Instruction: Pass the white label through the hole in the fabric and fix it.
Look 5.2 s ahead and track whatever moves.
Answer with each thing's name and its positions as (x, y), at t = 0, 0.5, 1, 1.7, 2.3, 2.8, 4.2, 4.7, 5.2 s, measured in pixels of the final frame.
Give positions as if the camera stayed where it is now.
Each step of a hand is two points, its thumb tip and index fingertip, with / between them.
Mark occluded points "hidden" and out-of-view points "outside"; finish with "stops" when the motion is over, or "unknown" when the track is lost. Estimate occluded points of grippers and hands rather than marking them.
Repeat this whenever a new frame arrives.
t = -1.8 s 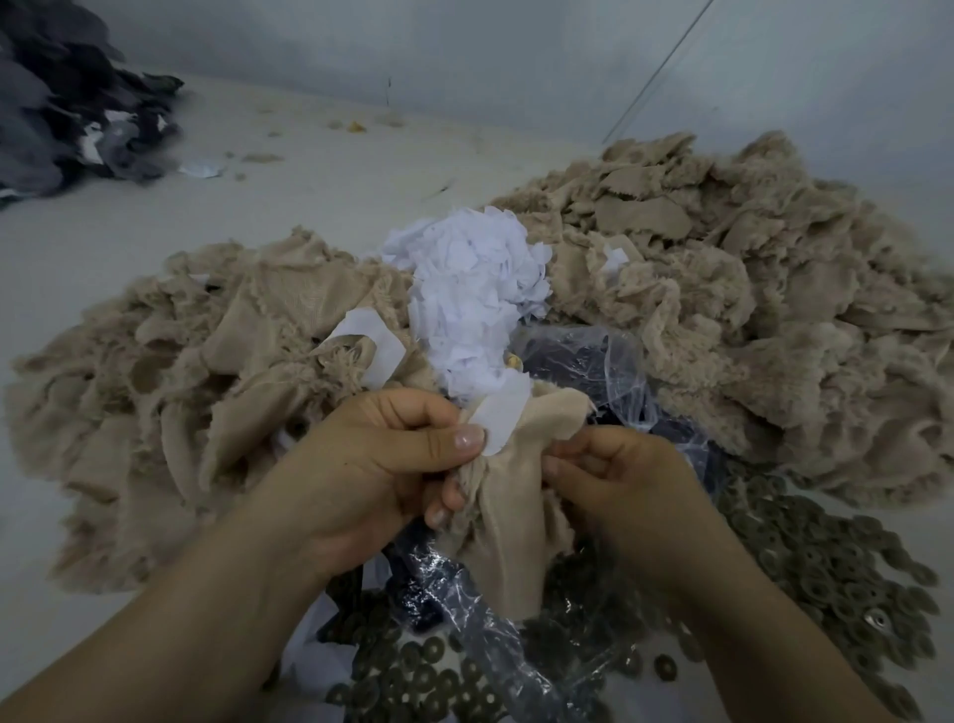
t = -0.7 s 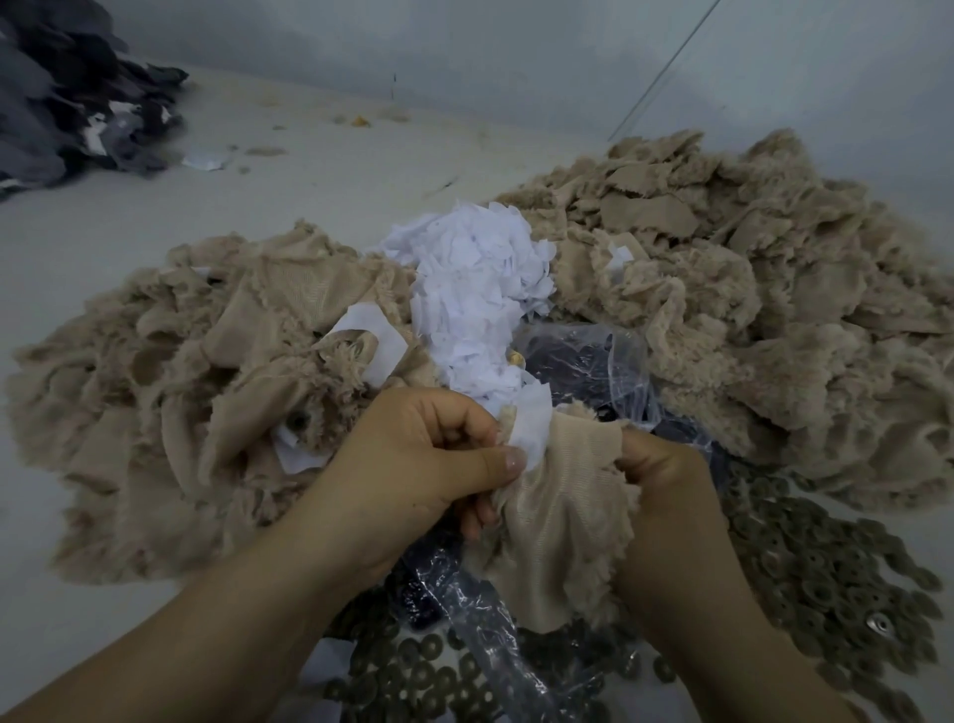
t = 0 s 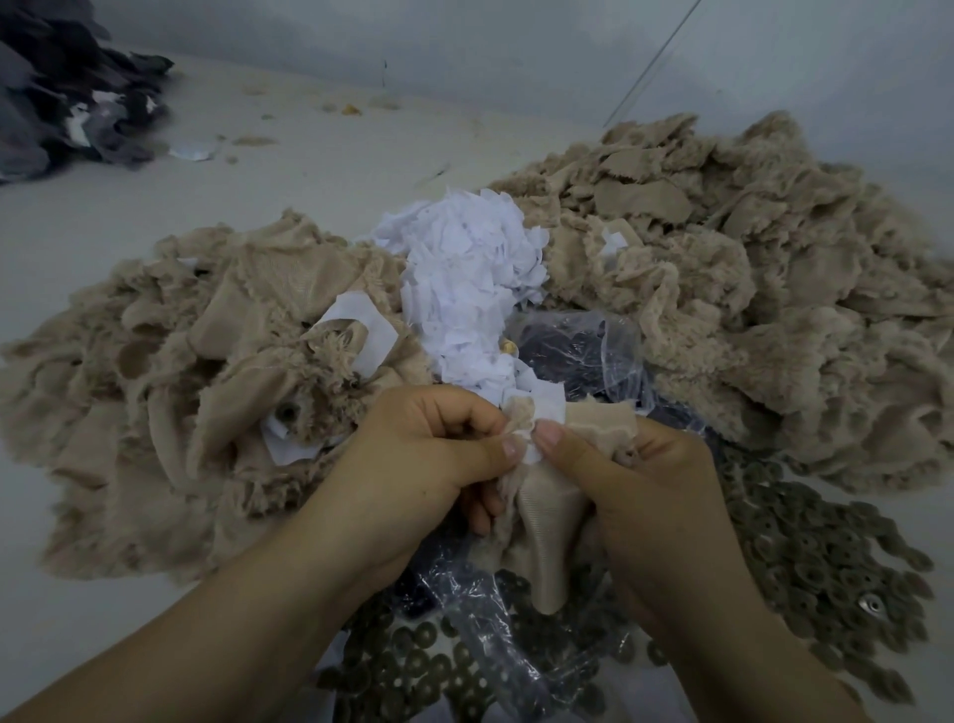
beige plush fabric piece: (552, 499) (545, 498) (554, 527) (502, 550) (473, 514) (491, 563) hidden (510, 562) (527, 547)
white label strip: (547, 407) (547, 407) (551, 420) (523, 475) (470, 438) (514, 485) hidden (522, 480) (516, 465)
clear plastic bag: (529, 634) (529, 634) (529, 634) (529, 634) (593, 477) (598, 457) hidden (554, 523) (554, 523)
left hand: (530, 447)/(516, 457) (516, 445)/(498, 465) (522, 463)/(539, 432) (470, 439)/(486, 424) (434, 408)/(451, 394) (487, 473)/(504, 462) unknown
right hand: (546, 432)/(536, 434) (536, 436)/(537, 427) (537, 443)/(526, 417) (644, 656)/(675, 674) (529, 549)/(540, 522) (548, 495)/(586, 561) unknown

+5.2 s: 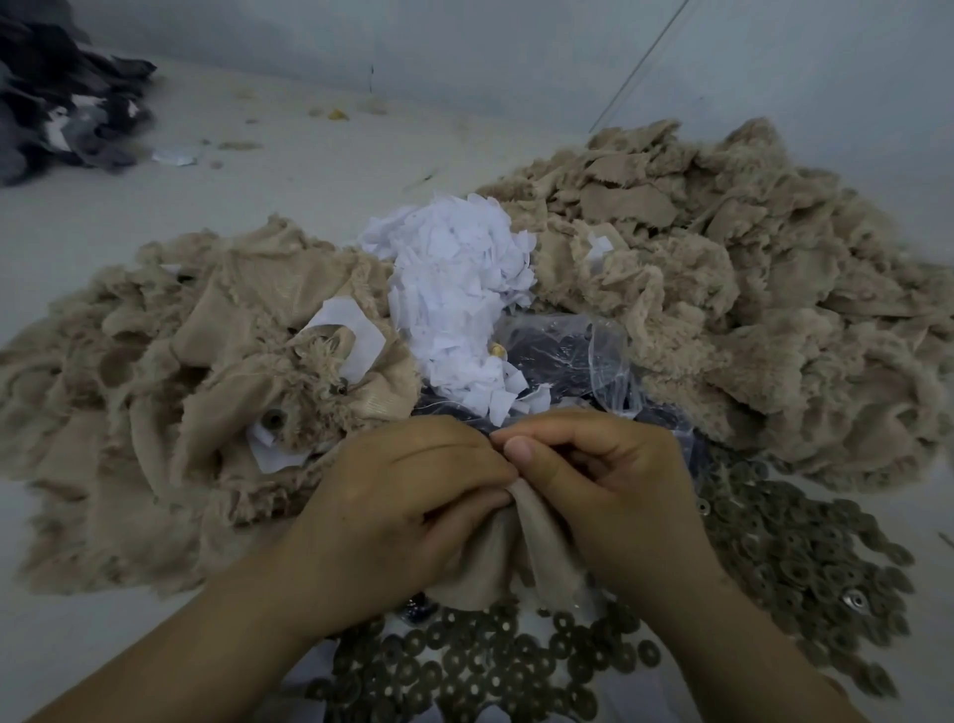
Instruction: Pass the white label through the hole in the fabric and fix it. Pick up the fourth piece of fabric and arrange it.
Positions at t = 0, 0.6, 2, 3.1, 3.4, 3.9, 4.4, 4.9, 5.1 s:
beige plush fabric piece: (514, 552) (504, 542) (303, 356) (333, 380) stops
white label strip: (505, 467) (496, 452) (350, 309) (351, 327) stops
beige plush fabric piece: hidden hidden (664, 316) (512, 402) (511, 421) (548, 440) (539, 450) (530, 459) (528, 460)
left hand: (494, 477)/(494, 463) (493, 450)/(503, 424) (382, 391)/(389, 366) (482, 334)/(506, 342) (447, 329)/(448, 382) (460, 345)/(436, 354) (495, 377)/(483, 428) (505, 378)/(486, 414) (492, 362)/(479, 420)
right hand: (514, 439)/(498, 430) (512, 451)/(506, 408) (642, 400)/(634, 355) (542, 414)/(547, 429) (614, 366)/(555, 371) (605, 373)/(554, 369) (564, 393)/(505, 387) (551, 401)/(494, 391) (551, 400)/(500, 391)

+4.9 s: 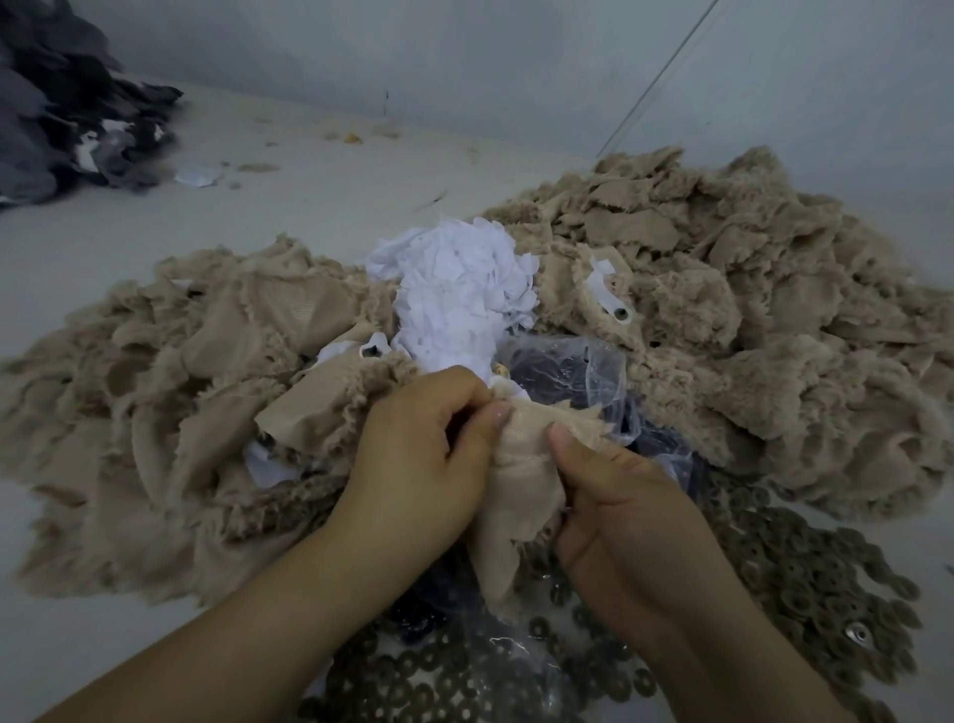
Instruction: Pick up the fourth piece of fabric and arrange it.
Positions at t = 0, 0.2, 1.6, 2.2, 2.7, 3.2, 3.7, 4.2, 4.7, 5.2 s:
beige plush fabric piece: (525, 480) (523, 480) (519, 485) (511, 475) (515, 476) (551, 492) (551, 495) (544, 500) (550, 497) (554, 498)
clear plastic bag: (522, 626) (522, 626) (573, 573) (572, 568) (531, 630) stops
left hand: (501, 399)/(482, 435) (489, 384)/(476, 440) (483, 405)/(482, 449) (471, 401)/(476, 435) (481, 403)/(483, 439) (530, 435)/(526, 453) (525, 421)/(515, 447) (524, 428)/(519, 452) (516, 420)/(516, 449) (514, 423)/(513, 454)
right hand: (546, 423)/(491, 412) (546, 422)/(497, 412) (639, 457)/(628, 481) (613, 443)/(602, 435) (631, 423)/(616, 420) (541, 458)/(521, 435) (546, 448)/(528, 423) (532, 417)/(524, 439) (549, 432)/(527, 414) (548, 432)/(522, 421)

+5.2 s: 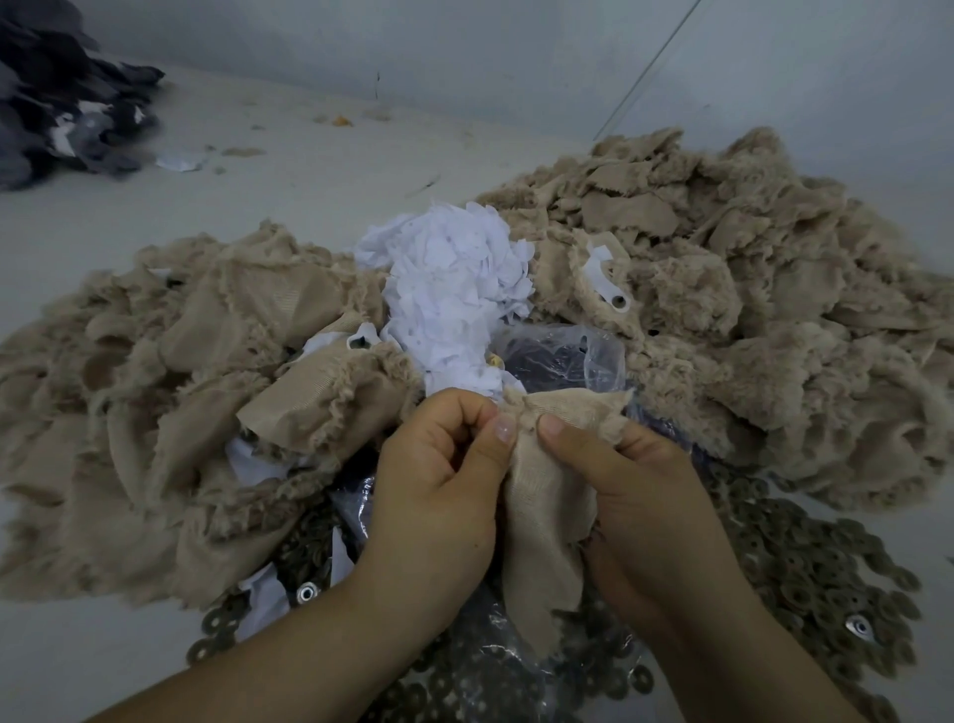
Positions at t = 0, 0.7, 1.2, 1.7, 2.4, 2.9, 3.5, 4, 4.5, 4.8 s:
beige plush fabric piece: (550, 495) (547, 486) (540, 488) (545, 493) (541, 485) (540, 487) (521, 478) (501, 460) stops
clear plastic bag: (522, 653) (522, 653) (522, 653) (522, 653) (522, 653) (522, 653) (548, 601) (552, 553) (545, 578) (540, 596)
left hand: (507, 418)/(507, 449) (523, 437)/(532, 411) (522, 432)/(514, 448) (517, 433)/(513, 451) (528, 399)/(515, 426) (511, 411)/(512, 434) (504, 424)/(489, 432) (474, 422)/(467, 422) (476, 428)/(474, 427) (495, 435)/(478, 432)
right hand: (544, 427)/(517, 415) (555, 416)/(519, 414) (554, 411)/(507, 409) (542, 433)/(507, 430) (554, 412)/(505, 416) (570, 395)/(512, 413) (594, 444)/(597, 494) (547, 476)/(523, 453) unknown

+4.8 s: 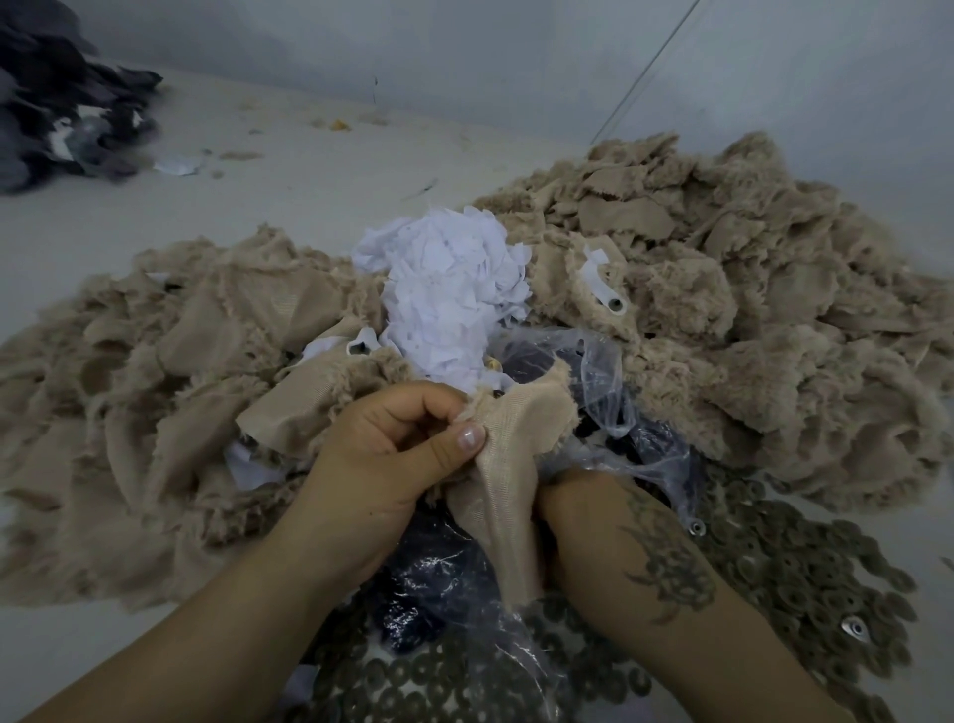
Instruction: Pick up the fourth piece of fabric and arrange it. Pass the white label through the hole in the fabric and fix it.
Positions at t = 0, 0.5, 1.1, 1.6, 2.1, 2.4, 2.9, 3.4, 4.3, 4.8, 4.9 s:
beige plush fabric piece: (504, 465) (508, 471) (534, 495) (529, 497) (533, 498) (531, 499) (534, 501) (536, 502) (548, 502) (511, 501) (513, 502)
clear plastic bag: (514, 593) (489, 619) stops
left hand: (491, 439)/(475, 436) (491, 445)/(484, 447) (511, 458)/(501, 466) (511, 454)/(501, 465) (521, 450)/(506, 466) (506, 437)/(504, 460) (510, 422)/(509, 458) (515, 430)/(511, 460) (513, 453)/(528, 443) (493, 359)/(470, 376) (491, 367)/(477, 383)

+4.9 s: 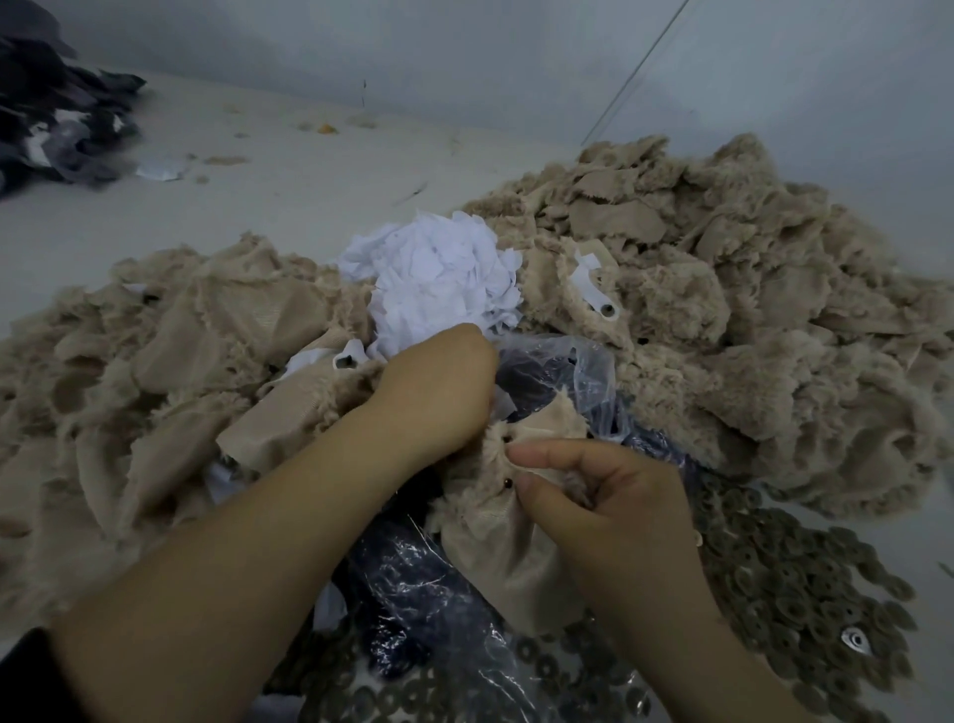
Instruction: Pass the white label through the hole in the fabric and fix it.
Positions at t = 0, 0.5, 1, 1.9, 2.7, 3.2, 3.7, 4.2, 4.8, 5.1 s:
beige plush fabric piece: (504, 522) (504, 523) (509, 511) (504, 519) (494, 511) (495, 550) (520, 554) (500, 551) (496, 537) (494, 540)
white label strip: hidden (484, 394) (527, 423) (509, 409) (521, 432) (519, 442) (544, 426) (506, 422) (478, 382) (488, 401)
left hand: (481, 377)/(467, 394) (478, 366)/(470, 382) (533, 415)/(536, 421) (479, 403)/(518, 387) (407, 361)/(425, 372) (392, 385)/(414, 400) (402, 381)/(432, 370) (488, 452)/(505, 422) (437, 356)/(492, 339) (463, 392)/(524, 345)
right hand: (510, 473)/(508, 444) (516, 474)/(513, 450) (517, 439)/(505, 404) (518, 446)/(517, 427) (528, 463)/(517, 444) (538, 476)/(531, 466) (563, 466)/(561, 454) (542, 471)/(536, 451) (532, 478)/(525, 457) (534, 488)/(519, 463)

